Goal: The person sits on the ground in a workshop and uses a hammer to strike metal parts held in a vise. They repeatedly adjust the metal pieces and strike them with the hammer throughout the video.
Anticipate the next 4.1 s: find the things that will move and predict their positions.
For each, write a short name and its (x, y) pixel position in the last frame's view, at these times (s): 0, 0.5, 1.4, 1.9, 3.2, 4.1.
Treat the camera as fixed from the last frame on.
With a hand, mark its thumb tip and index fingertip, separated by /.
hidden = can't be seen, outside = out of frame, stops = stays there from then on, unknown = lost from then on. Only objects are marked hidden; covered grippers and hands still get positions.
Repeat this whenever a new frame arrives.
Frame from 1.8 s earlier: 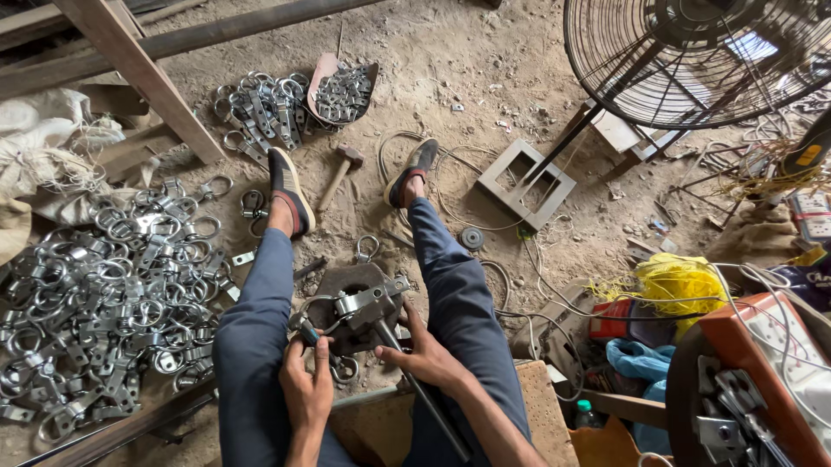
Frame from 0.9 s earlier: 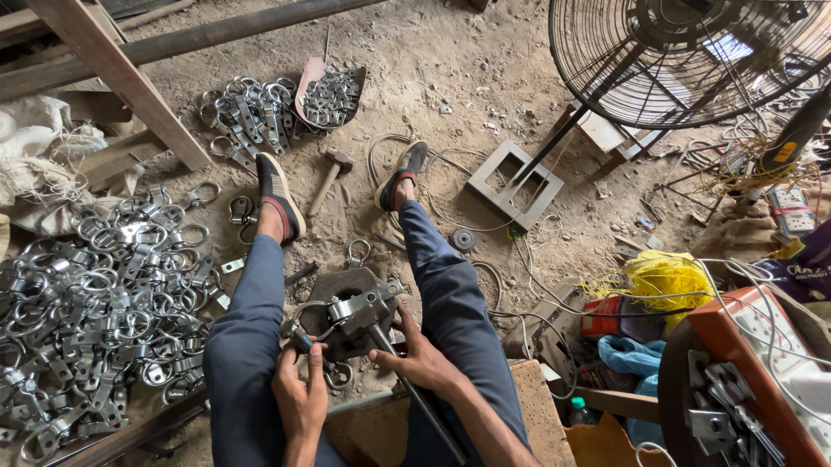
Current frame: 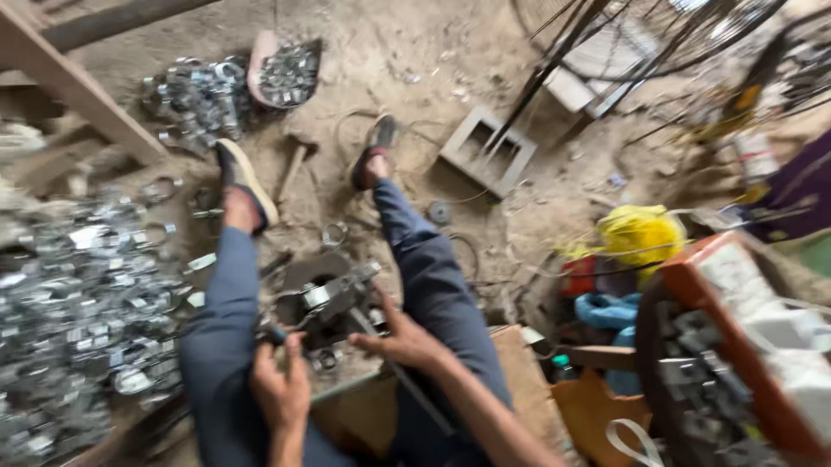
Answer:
right hand: (351, 340)/(374, 276) (342, 348)/(369, 288) stops

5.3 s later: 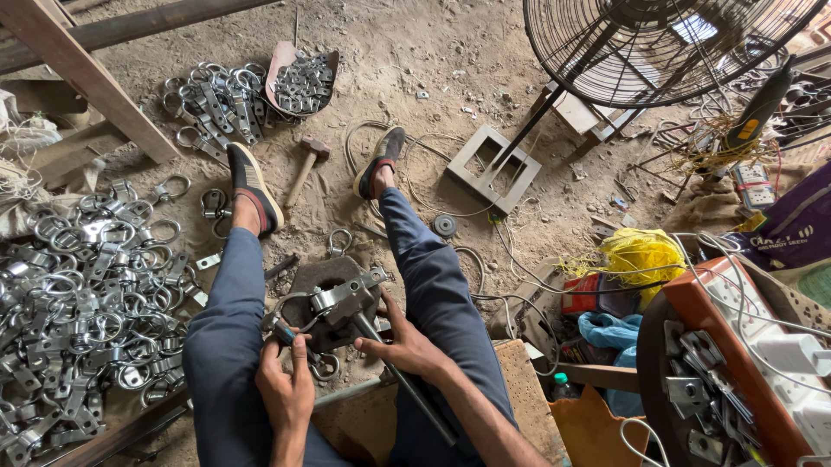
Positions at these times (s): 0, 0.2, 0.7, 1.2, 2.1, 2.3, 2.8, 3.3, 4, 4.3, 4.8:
black-handled hammer: (374, 339) (374, 338) (375, 338) (374, 338) (375, 337) (374, 338) (374, 337) (375, 338) (457, 290) (609, 211) (715, 191)
short steel punch: (282, 331) (281, 331) (282, 331) (281, 330) (282, 330) (283, 330) (284, 330) (284, 332) (285, 321) (289, 334) (309, 320)
left hand: (299, 336)/(299, 334) (300, 336)/(298, 332) (298, 336)/(297, 332) (299, 335)/(298, 332) (299, 335)/(299, 333) (299, 335)/(298, 331) (300, 335)/(300, 332) (300, 337)/(300, 334) (303, 326)/(299, 323) (302, 325)/(299, 321) (322, 330)/(321, 326)
right hand: (355, 345)/(383, 285) (360, 344)/(387, 289) (358, 345)/(384, 286) (358, 345)/(386, 287) (358, 345)/(384, 286) (357, 344)/(386, 287) (357, 344)/(384, 285) (358, 345)/(385, 287) (445, 287)/(443, 276) (633, 209)/(591, 187) (749, 213)/(684, 182)

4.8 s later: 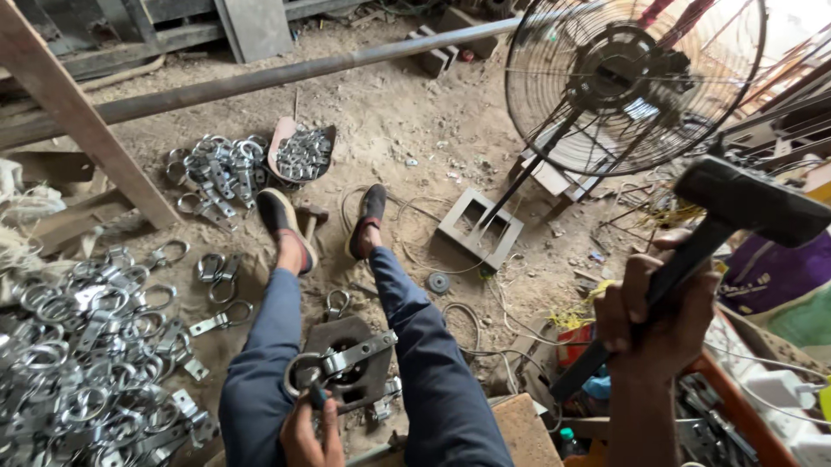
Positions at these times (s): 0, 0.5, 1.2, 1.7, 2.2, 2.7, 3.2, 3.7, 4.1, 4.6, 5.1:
black-handled hammer: (686, 259) (469, 371) (443, 422) (424, 411) (432, 405) (432, 407) (436, 411) (434, 415) (426, 389) (438, 420) (434, 422)
short steel punch: (314, 390) (314, 390) (309, 382) (312, 385) (313, 389) (308, 391) (299, 390) (293, 391) (280, 394) (267, 412) (282, 396)
left hand: (327, 401)/(325, 396) (329, 402)/(310, 392) (328, 395)/(311, 392) (329, 402)/(316, 396) (332, 404)/(314, 395) (326, 403)/(312, 400) (314, 400)/(309, 393) (307, 396)/(304, 393) (296, 390)/(292, 381) (285, 414)/(280, 410) (301, 398)/(296, 397)
right hand: (716, 277)/(659, 252) (466, 362)/(449, 364) (448, 425)/(444, 412) (417, 429)/(433, 405) (418, 426)/(422, 411) (419, 423)/(420, 411) (417, 426)/(419, 413) (413, 426)/(415, 413) (413, 410)/(411, 397) (418, 423)/(414, 413) (415, 427)/(409, 415)

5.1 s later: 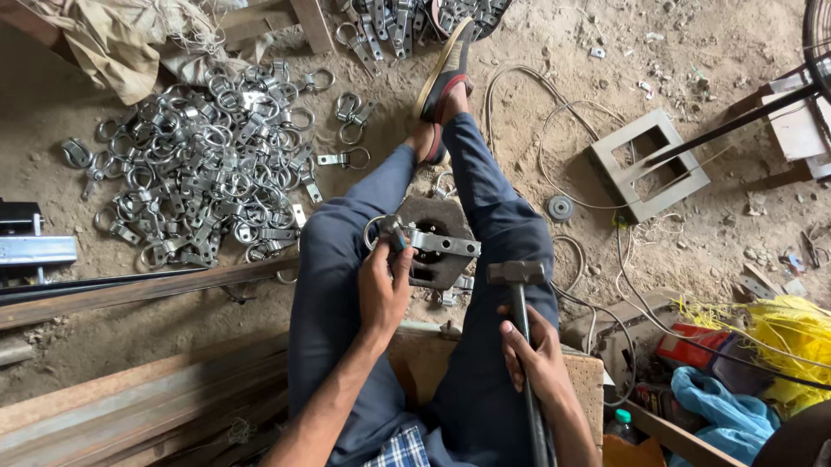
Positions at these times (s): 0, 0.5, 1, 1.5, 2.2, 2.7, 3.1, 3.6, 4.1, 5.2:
black-handled hammer: (522, 327) (528, 327) (528, 324) (531, 322) (524, 320) (524, 324) (523, 325) (523, 324) (538, 323) (538, 323)
short steel punch: (396, 235) (426, 234) (440, 233) (463, 239) (464, 239) (473, 238) (474, 236) (472, 231) (442, 228) (473, 234)
steel bracket with ring: (423, 241) (433, 237) (433, 236) (445, 234) (442, 233) (440, 233) (437, 234) (438, 231) (451, 233) (451, 234)
left hand: (411, 245)/(407, 241) (448, 245)/(448, 236) (464, 242)/(462, 230) (485, 244)/(482, 228) (482, 243)/(479, 230) (486, 244)/(480, 236) (488, 244)/(483, 235) (486, 243)/(481, 231) (475, 235)/(470, 226) (492, 241)/(485, 231)
right hand: (503, 322)/(500, 309) (508, 319)/(505, 306) (507, 319)/(504, 307) (510, 320)/(508, 306) (503, 318)/(502, 306) (503, 319)/(503, 307) (502, 318)/(500, 308) (504, 318)/(502, 307) (519, 317)/(512, 304) (547, 305)/(515, 307)

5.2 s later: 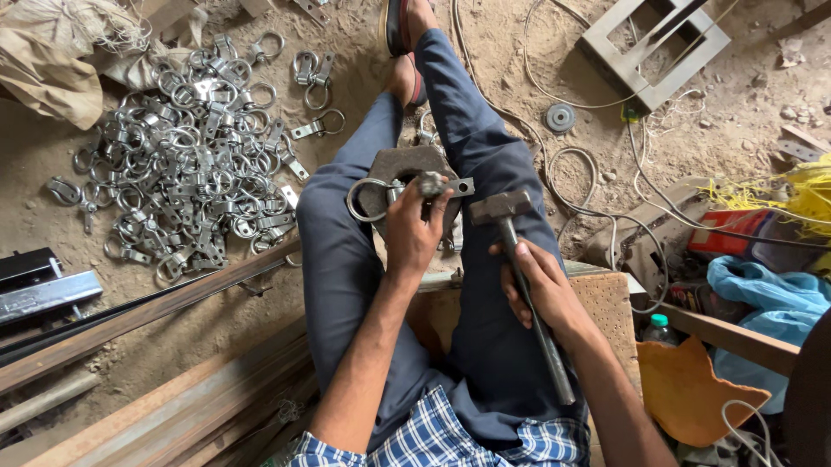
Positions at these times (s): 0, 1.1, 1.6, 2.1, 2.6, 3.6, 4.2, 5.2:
black-handled hammer: (518, 263) (492, 264) (526, 271) stops
short steel punch: (430, 187) (445, 180) (441, 181) (432, 181) (437, 179) (433, 181) (433, 181) (462, 197)
left hand: (451, 190)/(443, 181) (452, 191)/(444, 179) (455, 185)/(444, 175) (451, 184)/(445, 174) (454, 184)/(446, 177) (451, 184)/(447, 177) (452, 186)/(448, 179) (463, 201)/(460, 176)
right hand: (521, 243)/(493, 251) (494, 273)/(491, 261) (533, 258)/(507, 258) stops

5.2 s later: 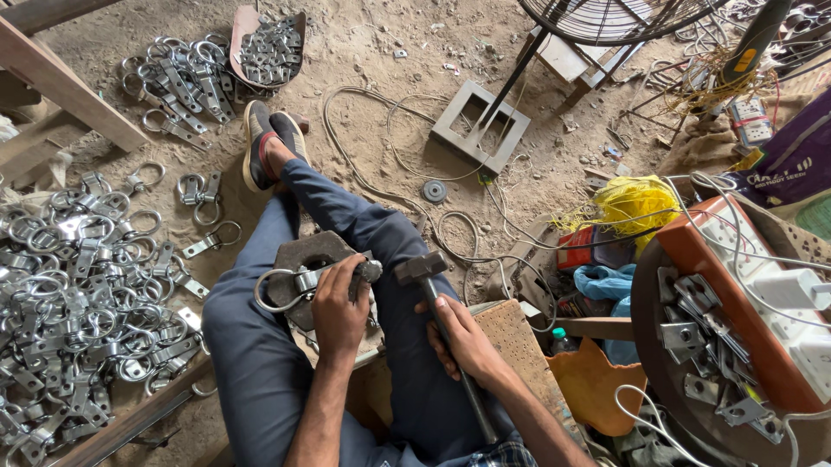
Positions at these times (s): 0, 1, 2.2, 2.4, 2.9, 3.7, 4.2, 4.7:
black-handled hammer: (439, 318) (447, 316) (450, 295) (449, 297) (436, 294) (461, 326) (463, 308) (458, 313)
short steel punch: (367, 272) (347, 258) (328, 266) (341, 261) (362, 267) (332, 267) (331, 264) (358, 254)
left hand: (370, 276)/(361, 255) (357, 266)/(335, 255) (349, 260)/(343, 252) (358, 260)/(352, 248) (366, 274)/(353, 255) (347, 268)/(345, 259) (348, 263)/(347, 256) (359, 264)/(349, 246)
right hand: (442, 300)/(420, 310) (442, 297)/(425, 312) (451, 277)/(429, 297) (449, 280)/(427, 297) (433, 294)/(436, 294) (466, 314)/(446, 327) (467, 293)/(445, 305) (458, 297)/(436, 310)

